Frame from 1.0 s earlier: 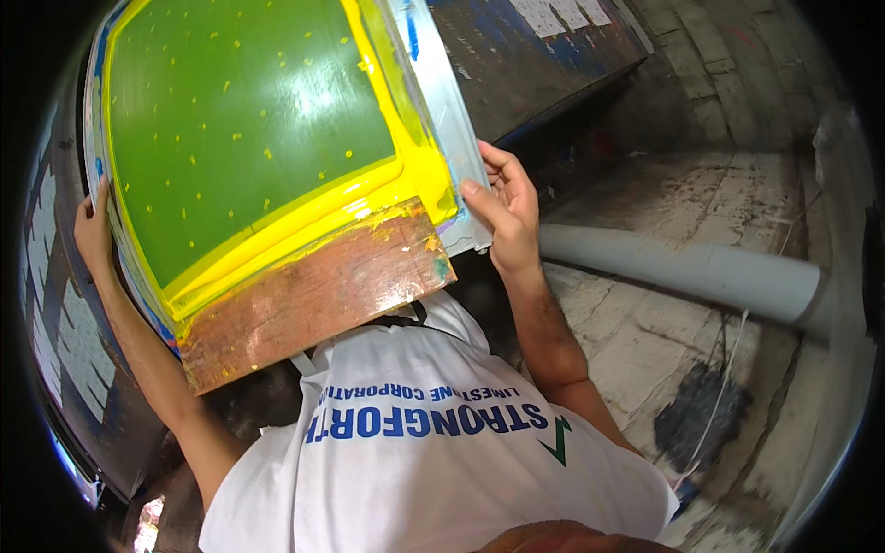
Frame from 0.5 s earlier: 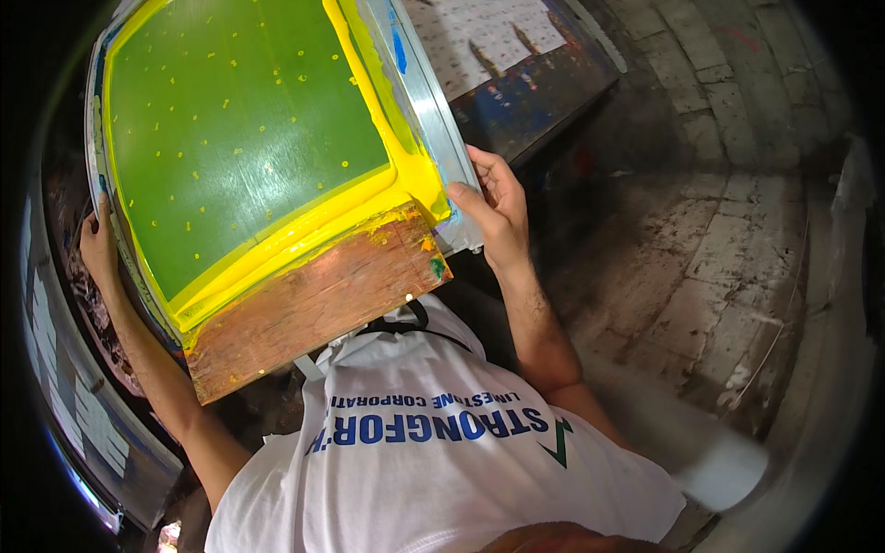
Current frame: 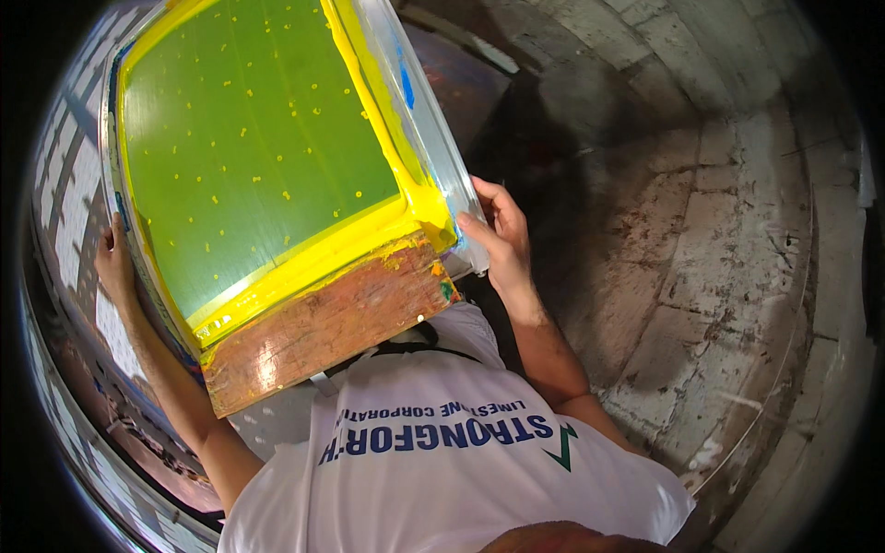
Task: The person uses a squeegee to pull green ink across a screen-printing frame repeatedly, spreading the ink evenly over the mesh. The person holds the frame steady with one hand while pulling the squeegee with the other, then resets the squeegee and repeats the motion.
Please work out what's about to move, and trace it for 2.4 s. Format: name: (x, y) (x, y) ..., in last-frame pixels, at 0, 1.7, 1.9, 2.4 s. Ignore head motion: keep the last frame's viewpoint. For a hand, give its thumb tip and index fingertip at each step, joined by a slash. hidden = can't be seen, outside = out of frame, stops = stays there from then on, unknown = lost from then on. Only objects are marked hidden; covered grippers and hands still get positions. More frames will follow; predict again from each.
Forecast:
aluminum screen-printing frame with green mesh: (256, 149) (601, 289) (633, 261) hidden
wooden squeegee with yellow ink stains: (329, 322) (593, 419) (618, 403) (813, 148)
left hand: (114, 218)/(114, 232) (282, 380)/(253, 372) (326, 349)/(286, 341) unknown
right hand: (453, 219)/(462, 182) (704, 341)/(698, 312) (716, 319)/(710, 293) (814, 99)/(800, 84)

